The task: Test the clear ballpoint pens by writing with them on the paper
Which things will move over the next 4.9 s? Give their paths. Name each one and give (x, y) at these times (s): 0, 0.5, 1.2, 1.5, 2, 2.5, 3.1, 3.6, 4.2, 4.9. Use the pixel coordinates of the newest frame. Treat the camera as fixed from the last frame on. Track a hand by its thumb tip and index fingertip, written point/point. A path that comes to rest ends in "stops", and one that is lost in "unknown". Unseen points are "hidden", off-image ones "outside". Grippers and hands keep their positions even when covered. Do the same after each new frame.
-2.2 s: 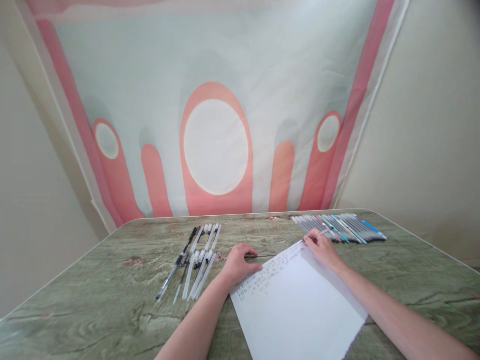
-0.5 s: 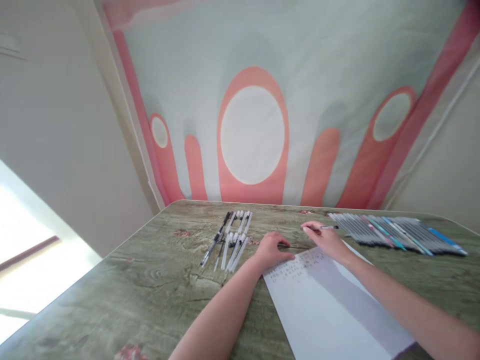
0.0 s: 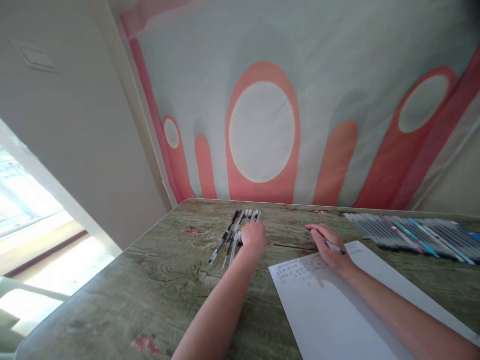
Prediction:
clear pen with black grip: (328, 242) (323, 245) (306, 255) (305, 253) (305, 251) (307, 254) (305, 251) (292, 238) (334, 211) (356, 224)
clear pen cap: hidden (280, 228) (281, 231) (284, 230) (284, 226) (288, 228) (287, 228) (274, 221) (323, 203) (348, 216)
left hand: (265, 234)/(266, 236) (283, 233)/(284, 230) (279, 223)/(279, 224) (282, 225)/(282, 225) (282, 224)/(285, 224) (286, 227)/(287, 225) (287, 227)/(286, 224) (278, 223)/(272, 218) (305, 249)/(306, 245) (308, 261)/(310, 255)
right hand: (315, 232)/(307, 228) (310, 236)/(306, 231) (302, 254)/(288, 245) (302, 251)/(289, 241) (302, 248)/(290, 242) (301, 249)/(289, 244) (300, 249)/(289, 243) (301, 246)/(294, 239) (339, 216)/(338, 218) (361, 229)/(364, 233)

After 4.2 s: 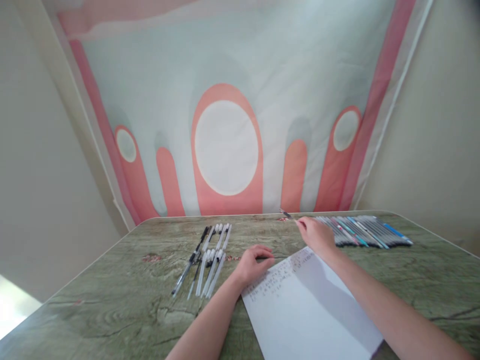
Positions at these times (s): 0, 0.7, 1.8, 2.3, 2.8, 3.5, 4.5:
clear pen with black grip: (295, 220) (314, 229) (316, 236) stops
clear pen cap: (285, 213) (307, 223) hidden hidden hidden hidden hidden
clear pen barrel: (216, 275) (216, 275) (216, 275) (216, 275) (225, 274) (237, 273) (222, 242)
left hand: (273, 262)/(274, 257) (276, 273)/(278, 266) (272, 271)/(273, 264) (213, 261)/(218, 257) unknown
right hand: (299, 224)/(299, 226) (318, 233)/(320, 236) (267, 241)/(268, 248) (266, 242)/(268, 249) (265, 243)/(267, 249) (264, 242)/(266, 249) (256, 249)/(254, 256)

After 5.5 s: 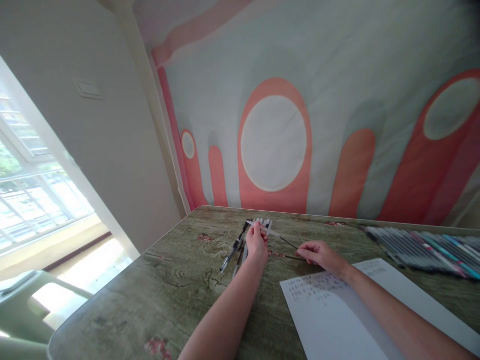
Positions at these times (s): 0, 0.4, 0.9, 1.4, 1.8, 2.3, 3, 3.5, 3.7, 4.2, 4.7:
clear pen barrel: (263, 228) (274, 231) (303, 246) (300, 250) (305, 248) (310, 241) (311, 239) (308, 237) stops
left hand: (259, 222)/(260, 225) (272, 226)/(272, 229) (299, 242)/(303, 244) (298, 238)/(305, 246) (299, 238)/(307, 249) (259, 254)/(262, 247) (279, 235)/(279, 234) (301, 241)/(302, 243) (303, 244)/(301, 241) (299, 240)/(297, 242) (294, 237)/(295, 232)
right hand: (299, 251)/(299, 258) (302, 243)/(299, 243) (319, 229)/(308, 228) (305, 237)/(302, 236) (306, 238)/(308, 238) (311, 237)/(311, 232) (311, 236)/(311, 231) (313, 235)/(315, 231) stops

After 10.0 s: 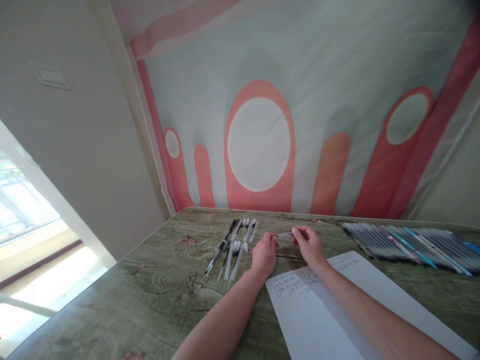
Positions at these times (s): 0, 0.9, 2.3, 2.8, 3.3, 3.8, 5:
right hand: (295, 229)/(295, 231) (285, 238)/(285, 234) (288, 236)/(288, 242) stops

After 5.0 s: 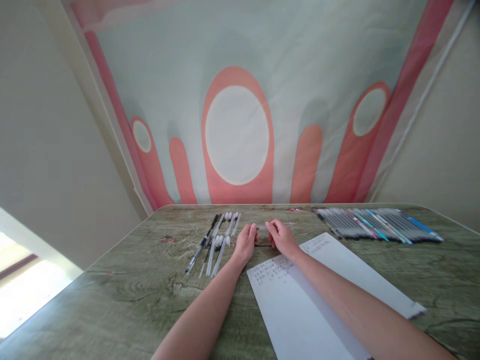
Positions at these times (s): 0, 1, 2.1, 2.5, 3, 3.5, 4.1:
clear pen barrel: (275, 226) (274, 227) (295, 213) (328, 226) (344, 229) stops
small black pen tip: hidden hidden (313, 213) (319, 221) (327, 231) stops
left hand: (255, 226)/(257, 236) (255, 227)/(256, 237) (282, 261)/(278, 246) (280, 259)/(275, 245) stops
right hand: (269, 224)/(269, 231) (267, 226)/(267, 233) (293, 209)/(284, 210) (318, 225)/(318, 226) (327, 230)/(330, 234) (332, 230)/(332, 234) (332, 231)/(333, 235)

